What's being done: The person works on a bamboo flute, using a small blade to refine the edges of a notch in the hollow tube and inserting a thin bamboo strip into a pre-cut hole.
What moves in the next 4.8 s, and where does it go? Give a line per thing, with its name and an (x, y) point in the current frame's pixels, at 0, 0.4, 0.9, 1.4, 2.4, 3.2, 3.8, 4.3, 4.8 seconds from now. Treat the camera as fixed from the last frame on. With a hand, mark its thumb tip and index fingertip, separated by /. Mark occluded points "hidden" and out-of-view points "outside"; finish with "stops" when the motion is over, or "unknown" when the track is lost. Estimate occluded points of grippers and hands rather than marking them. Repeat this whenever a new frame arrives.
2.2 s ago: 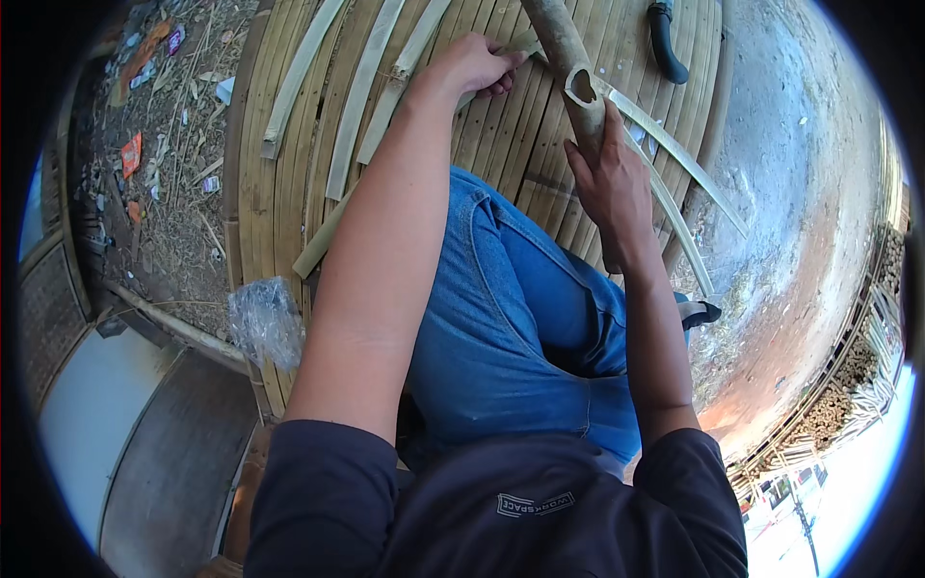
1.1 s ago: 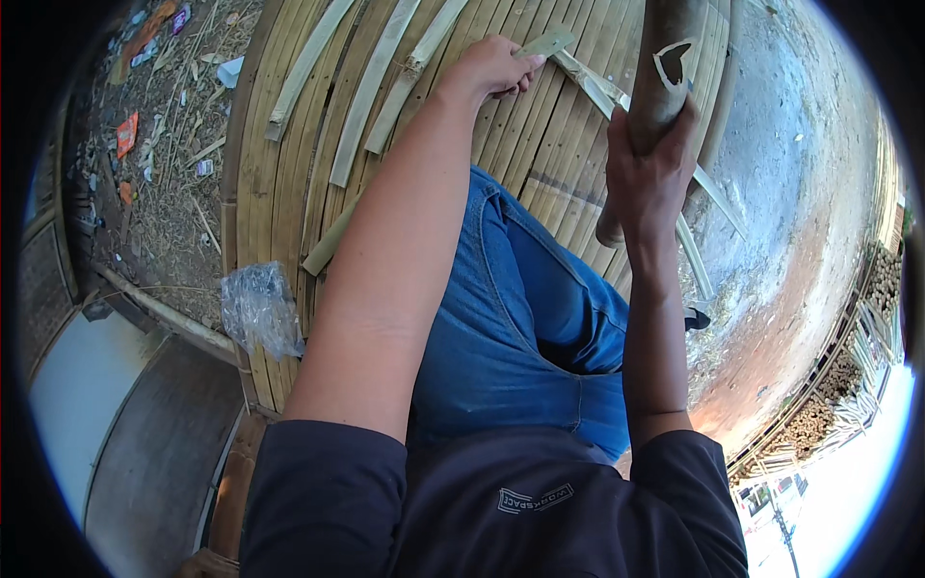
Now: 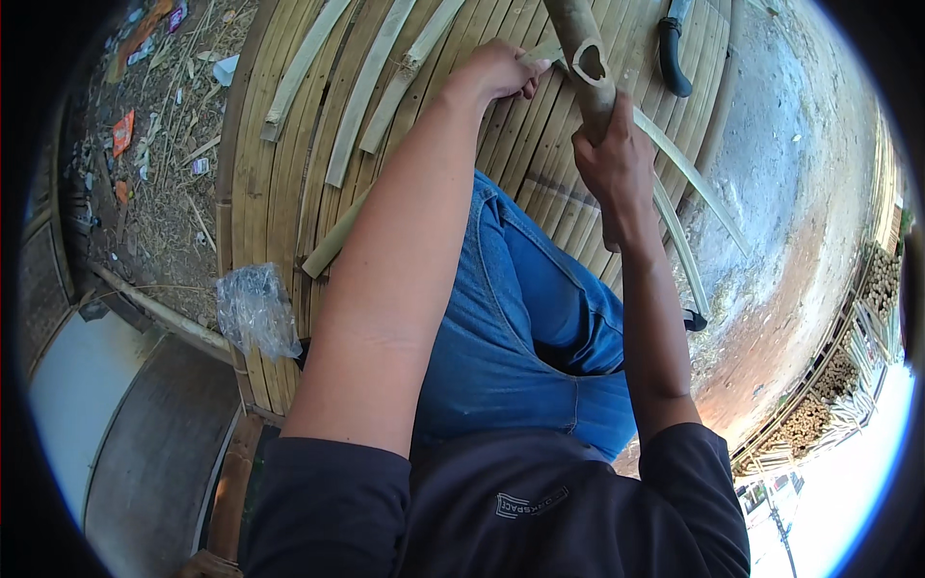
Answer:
thick notched bamboo tube: (590, 66) (671, 63) (607, 69) (592, 81) (670, 70) (656, 79) (686, 88) (630, 84) (633, 92)
wide greenish bamboo strip: (343, 231) (333, 233) (340, 242) (341, 247) (342, 244) (344, 248) stops
left hand: (548, 68)/(531, 85) (547, 56)/(532, 76) (550, 64)/(529, 82) (554, 73)/(538, 92) (561, 69)/(544, 93) (562, 70)/(545, 93) (569, 65)/(553, 91) (571, 68)/(550, 91) (572, 79)/(549, 100)
right hand: (589, 133)/(617, 102) (628, 103)/(675, 78) (594, 137)/(619, 108) (588, 138)/(614, 110) (627, 117)/(668, 99) (632, 135)/(663, 117) (636, 131)/(679, 120) (618, 146)/(647, 124) (617, 153)/(648, 138)

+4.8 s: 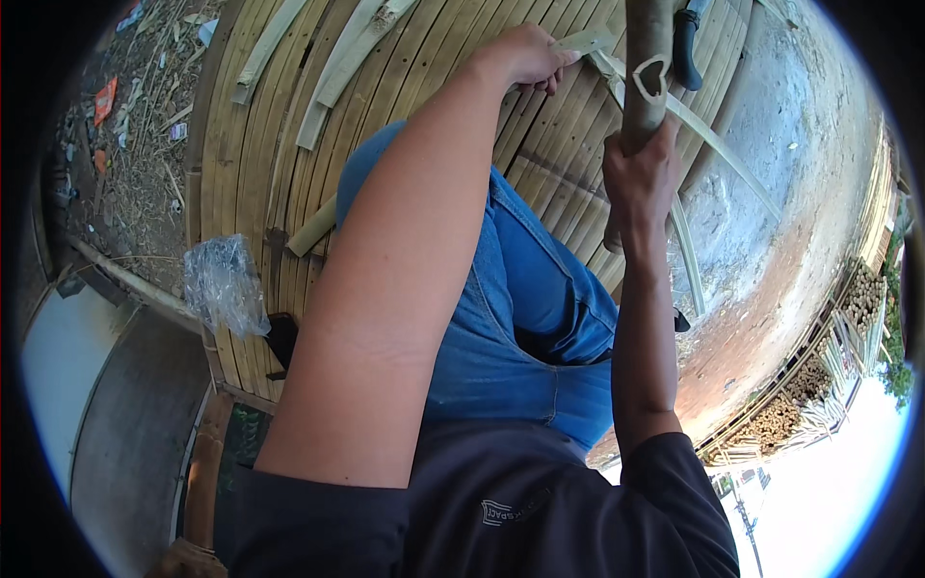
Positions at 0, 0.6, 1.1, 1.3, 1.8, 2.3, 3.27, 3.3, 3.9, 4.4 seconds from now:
thick notched bamboo tube: (647, 81) (675, 78) (661, 89) (623, 92) (680, 89) (742, 131) (710, 105) (727, 107) (702, 90) (706, 66)
wide greenish bamboo strip: (321, 224) (321, 223) (320, 225) (320, 230) (320, 224) (321, 222) (323, 219) (322, 216) (316, 220) (326, 172)
left hand: (582, 58)/(555, 77) (584, 51)/(562, 76) (591, 64)/(559, 82) (584, 64)/(558, 84) (586, 61)/(563, 85) (590, 66)/(567, 92) (599, 65)/(573, 88) (595, 69)/(568, 93) (595, 64)/(571, 80) (578, 48)/(558, 62)
right hand: (623, 140)/(657, 129) (639, 129)/(674, 113) (629, 150)/(659, 131) (617, 151)/(642, 137) (659, 118)/(701, 118) (647, 147)/(683, 138) (658, 139)/(693, 130) (672, 131)/(711, 127) (667, 126)/(693, 119) (676, 99)/(703, 90)

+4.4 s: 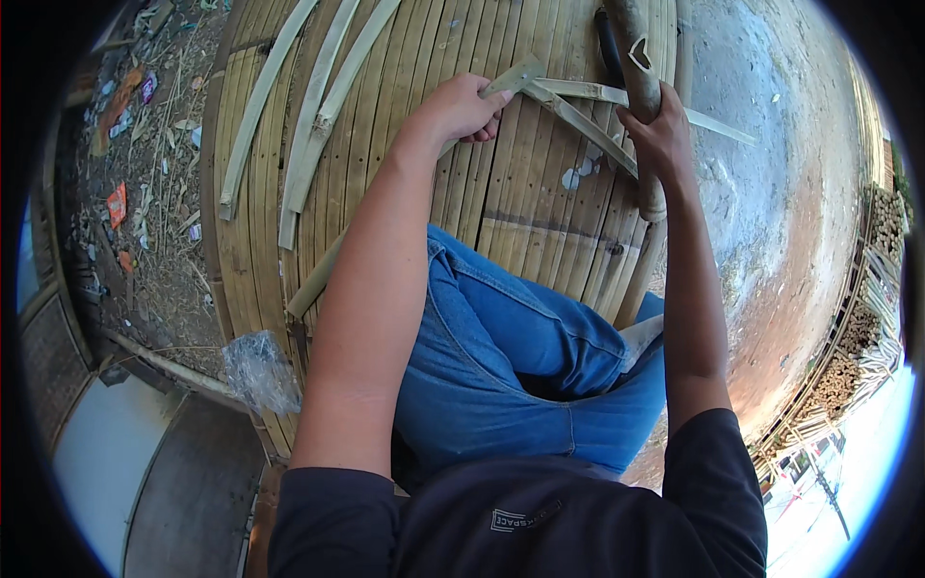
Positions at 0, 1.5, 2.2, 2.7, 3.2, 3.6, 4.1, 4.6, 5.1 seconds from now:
thick notched bamboo tube: (639, 61) (645, 103) (576, 106) (625, 78) (665, 76) (576, 108) (587, 94) (627, 114) (656, 113)
wide greenish bamboo strip: (324, 270) (339, 238) (344, 229) (346, 229) (331, 287) (334, 297) (332, 308) stops
left hand: (510, 95)/(497, 114) (518, 75)/(496, 113) (513, 71)/(488, 104) (508, 79)/(494, 100) (518, 72)/(502, 103) (525, 77)/(517, 102) (521, 80)/(517, 108) (523, 85)/(515, 117) (528, 84)/(513, 115)
right hand: (620, 108)/(646, 85) (621, 142)/(657, 136) (565, 159)/(599, 138) (578, 120)/(624, 100) (607, 122)/(645, 107) (580, 167)/(602, 137) (571, 145)/(600, 125) (587, 170)/(618, 142) (604, 149)/(639, 124)

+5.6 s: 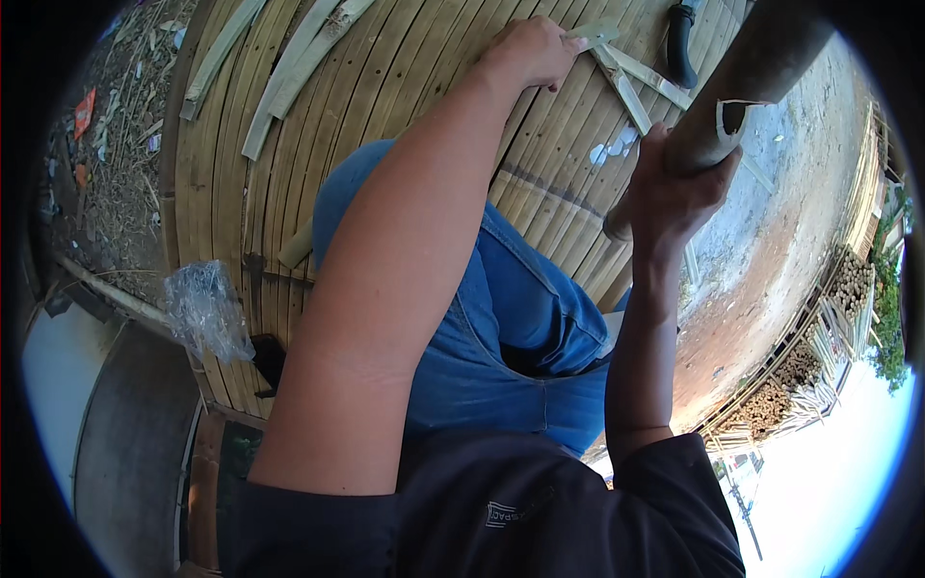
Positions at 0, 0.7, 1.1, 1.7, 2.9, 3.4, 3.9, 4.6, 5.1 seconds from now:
thick notched bamboo tube: (720, 118) (649, 78) (642, 90) (711, 93) (637, 81) (653, 45) (658, 29) (599, 98) (593, 96)
wide greenish bamboo strip: (301, 246) (298, 248) (298, 246) (298, 246) (338, 112) (358, 90) (365, 86) (351, 99) (345, 106)
pale bamboo strip with nail: (637, 113) (637, 113) (637, 113) (637, 113) (637, 113) (630, 132) (638, 141) (657, 203) (657, 203)
left hand: (581, 46)/(560, 73) (582, 39)/(551, 65) (582, 51)/(560, 77) (579, 54)/(560, 78) (558, 25)/(530, 41) (564, 20)/(533, 14) (557, 37)/(545, 5) (555, 43)/(529, 50) (559, 33)/(535, 48)
right hand: (659, 129)/(697, 126) (623, 133)/(657, 120) (618, 145)/(645, 130) (669, 129)/(692, 125) (618, 127)/(641, 103) (626, 86)/(648, 75) (629, 55)/(650, 56) (579, 152)/(617, 146) (569, 144)/(607, 138)

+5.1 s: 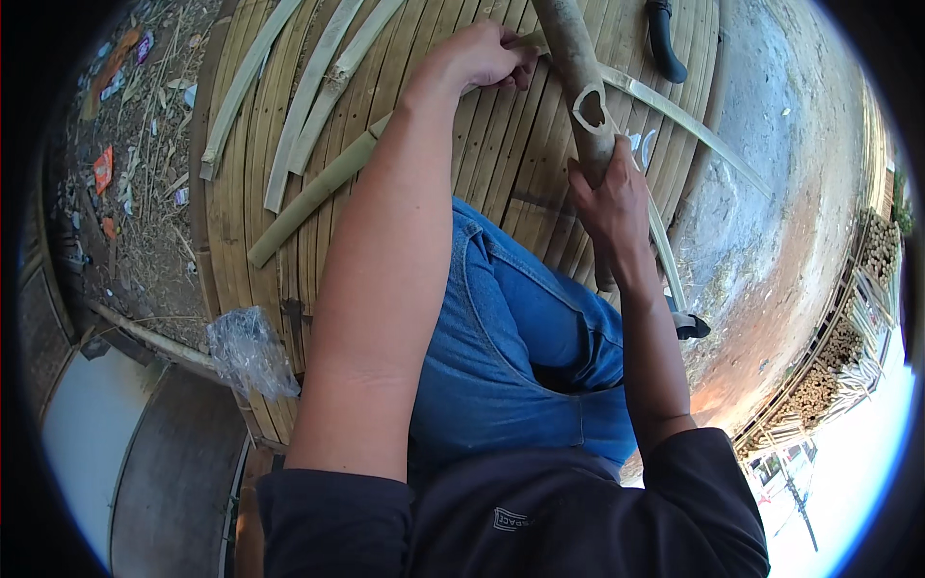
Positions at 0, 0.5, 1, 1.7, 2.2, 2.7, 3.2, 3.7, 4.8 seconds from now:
thick notched bamboo tube: (588, 108) (587, 95) (593, 94) (584, 91) (601, 91) (602, 87) (597, 95) (696, 64) (629, 18)
wide greenish bamboo strip: (356, 155) (359, 159) (365, 166) (368, 175) (362, 185) (360, 198) (365, 197) (359, 202) (343, 197)
left hand: (544, 51)/(525, 70) (539, 46)/(523, 66) (546, 54)/(530, 75) (548, 52)/(536, 73) (556, 56)/(536, 78) (545, 53)/(536, 77) (560, 64)/(540, 84) (561, 60)/(544, 85) (560, 50)/(533, 30)
right hand: (573, 161)/(609, 148) (573, 149)/(608, 131) (583, 156)/(615, 142) (587, 139)/(618, 122) (595, 143)/(623, 129) (605, 150)/(629, 132) (593, 154)/(621, 135) (649, 102)/(679, 94) (585, 69)/(585, 44)

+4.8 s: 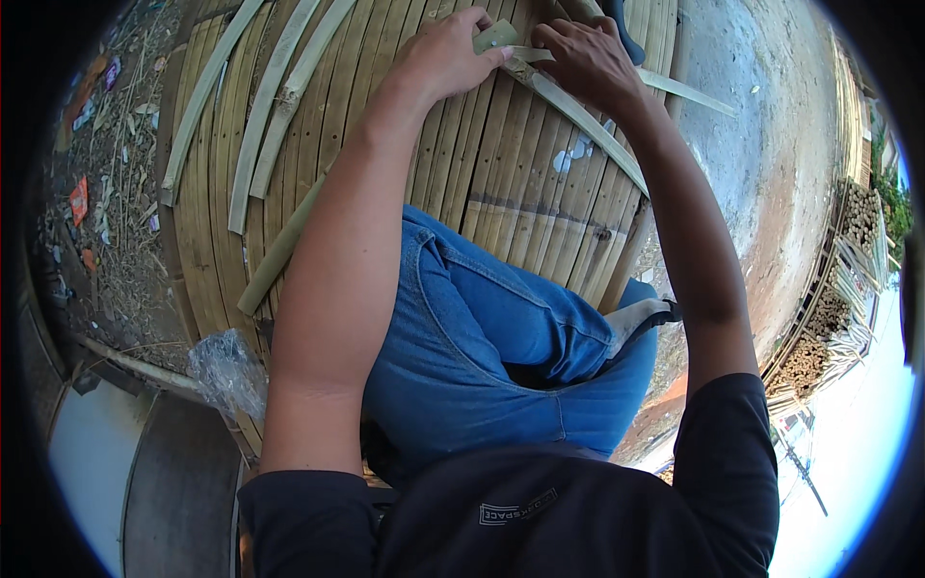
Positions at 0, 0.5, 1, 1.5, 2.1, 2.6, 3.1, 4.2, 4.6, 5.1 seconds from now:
thick notched bamboo tube: (581, 9) (593, 12) (605, 15) (617, 20) (700, 83) stops
wide greenish bamboo strip: (302, 215) (268, 223) (267, 222) (424, 127) (393, 278) (379, 506) (467, 533) outside outside outside
pale bamboo strip: (653, 81) (563, 65) (586, 65) (586, 98) (551, 153) (624, 286) (654, 361) (641, 300) (659, 324) (772, 233)
pale bamboo strip with nail: (596, 131) (587, 132) (586, 133) (591, 180) (575, 263) (595, 340) (622, 401) (683, 545) (644, 515) (642, 508)
left hand: (507, 48)/(480, 30) (479, 55)/(472, 37) (472, 52)/(454, 36) (459, 122)/(447, 112) (419, 270)/(409, 248) (524, 462)/(532, 469) (580, 520)/(565, 549) outside outside/(700, 537) outside/(691, 537)
right hand: (538, 64)/(537, 39) (549, 53)/(560, 11) (598, 28)/outside (613, 31)/outside (548, 178)/(568, 151) (675, 285)/(696, 270) (701, 357)/(721, 342) (718, 411)/(722, 407) (740, 413)/(743, 408) (770, 366)/(767, 348)

